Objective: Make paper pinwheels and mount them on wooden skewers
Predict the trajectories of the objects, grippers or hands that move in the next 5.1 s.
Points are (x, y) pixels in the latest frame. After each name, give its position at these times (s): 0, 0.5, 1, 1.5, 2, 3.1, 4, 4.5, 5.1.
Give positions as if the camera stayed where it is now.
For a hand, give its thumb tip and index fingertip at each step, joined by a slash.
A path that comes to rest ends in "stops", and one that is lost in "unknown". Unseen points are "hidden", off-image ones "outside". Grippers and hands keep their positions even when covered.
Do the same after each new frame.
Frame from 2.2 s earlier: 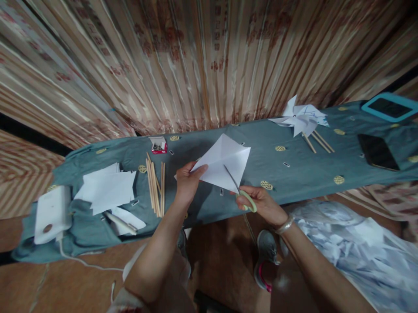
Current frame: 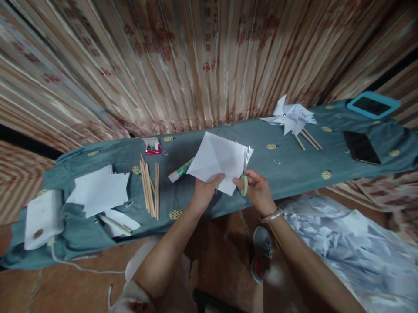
white paper square: (220, 161) (198, 149) (205, 151) (205, 152) (207, 154) (215, 158) (219, 160) (218, 161) (206, 157)
green-handled scissors: (244, 175) (229, 202) (227, 199) (227, 199) (228, 198) (231, 194) (232, 191) (231, 191) (253, 194)
left hand: (224, 175)/(217, 167) (206, 162)/(199, 156) (211, 165)/(203, 158) (210, 165)/(204, 160) (213, 167)/(207, 161) (219, 174)/(213, 169) (222, 177)/(217, 172) (221, 176)/(216, 171) (209, 173)/(203, 166)
right hand: (232, 181)/(236, 175) (220, 209)/(219, 206) (219, 207)/(218, 206) (219, 210)/(218, 205) (220, 208)/(218, 203) (222, 204)/(222, 200) (223, 203)/(227, 201) (221, 203)/(225, 201) (245, 200)/(245, 197)

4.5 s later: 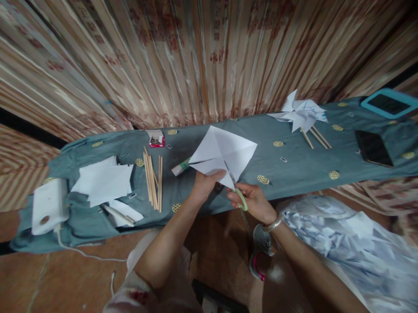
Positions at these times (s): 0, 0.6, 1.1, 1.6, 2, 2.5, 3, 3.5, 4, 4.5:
white paper square: (223, 156) (211, 152) (231, 172) (236, 176) (242, 154) (228, 155) (212, 144) (214, 145) stops
green-handled scissors: (236, 187) (258, 191) (279, 158) (267, 162) (274, 160) (259, 164) (248, 192) (245, 191) stops
left hand: (226, 172)/(220, 166) (213, 167)/(207, 161) (226, 180)/(228, 183) (225, 176)/(225, 180) (229, 166)/(231, 160) (214, 158)/(216, 155) (199, 150)/(201, 147) (203, 151)/(205, 149) stops
right hand: (225, 199)/(229, 197) (249, 197)/(249, 193) (265, 160)/(265, 159) (253, 170)/(256, 165) (258, 161)/(262, 160) (247, 165)/(248, 167) (249, 198)/(237, 199) (244, 197)/(236, 200) stops

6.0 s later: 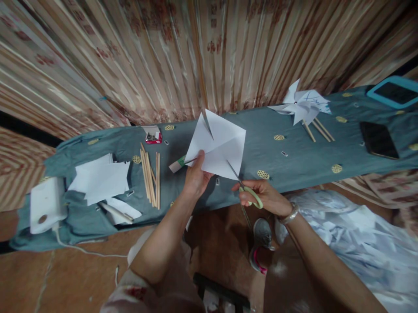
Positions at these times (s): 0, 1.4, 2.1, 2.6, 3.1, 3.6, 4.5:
green-handled scissors: (242, 186) (243, 184) (242, 185) (243, 186) (243, 186) (242, 186) (269, 172)
right hand: (237, 196)/(233, 194) (237, 195)/(236, 193) (236, 194)/(236, 194) (237, 196)/(235, 195) (237, 196)/(236, 195) (235, 196)/(236, 195) (262, 177)/(257, 175)

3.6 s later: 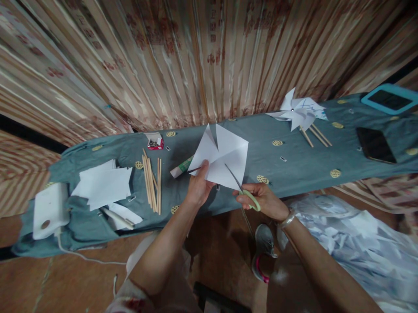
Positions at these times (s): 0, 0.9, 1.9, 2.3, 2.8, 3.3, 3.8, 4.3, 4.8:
white paper square: (220, 156) (211, 154) (234, 152) (219, 157) (202, 151) (207, 150) stops
green-handled scissors: (242, 191) (268, 177) (265, 161) (242, 169) (231, 196) stops
left hand: (209, 160)/(210, 157) (199, 156)/(199, 154) (233, 176)/(228, 160) (218, 165)/(213, 159) (204, 159)/(197, 150) (207, 162)/(206, 156) stops
right hand: (235, 201)/(236, 200) (261, 182)/(256, 180) (249, 161)/(253, 161) (229, 174)/(232, 172) (225, 203)/(222, 205) (225, 200)/(222, 206) stops

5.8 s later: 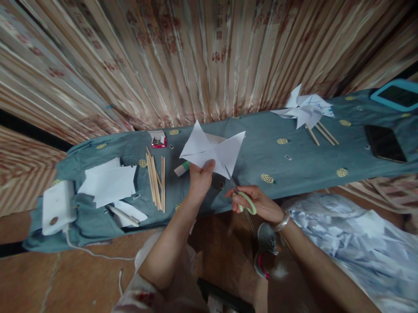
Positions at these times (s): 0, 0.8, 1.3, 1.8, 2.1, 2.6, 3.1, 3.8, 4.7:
white paper square: (213, 150) (210, 150) (216, 153) (218, 155) (220, 156) (223, 156) (220, 157) (217, 153) (237, 162)
green-handled scissors: (238, 191) (237, 192) (238, 190) (239, 189) (239, 187) (240, 187) (240, 187) (247, 197) (285, 159)
left hand: (215, 161)/(212, 154) (213, 160)/(210, 154) (217, 163)/(214, 156) (219, 165)/(216, 160) (222, 166)/(220, 161) (224, 168)/(222, 163) (224, 167)/(222, 163) (222, 162)/(216, 153) (229, 175)/(217, 158)
right hand: (231, 198)/(228, 202) (228, 202)/(227, 199) (228, 200)/(229, 197) (229, 199)/(230, 196) (229, 198)/(230, 195) (229, 196)/(230, 195) (229, 195)/(230, 195) (237, 203)/(242, 201) (281, 170)/(292, 162)

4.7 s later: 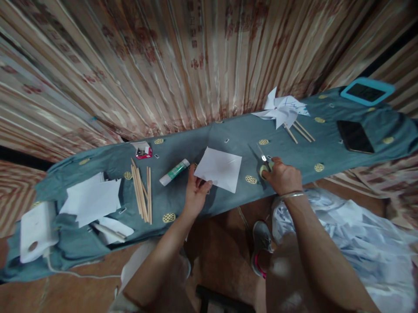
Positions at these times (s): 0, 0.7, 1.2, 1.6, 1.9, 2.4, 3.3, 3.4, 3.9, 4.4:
green and white glue stick: (177, 170) (177, 170) (177, 170) (177, 170) (177, 170) (183, 169) (223, 177) (226, 175) (244, 166) (249, 158)
white glue stick cap: (165, 181) (165, 181) (165, 181) (165, 181) (165, 181) (165, 181) (205, 188) (208, 187) (186, 172) hidden
left hand: (212, 181)/(201, 165) (225, 185)/(224, 172) (225, 185)/(224, 172) (226, 186)/(224, 173) (226, 185)/(222, 170) (191, 176)/(190, 164) (215, 187)/(216, 183) (218, 187)/(216, 183) (188, 174)/(190, 168) (200, 181)/(210, 170)
right hand: (263, 171)/(273, 162) (261, 163)/(267, 157) (227, 161)/(234, 149) (240, 156)/(245, 144) (242, 155)/(246, 142) (229, 163)/(232, 150) (212, 180)/(210, 181) (218, 178)/(215, 181) (242, 159)/(236, 163) (233, 159)/(233, 159)

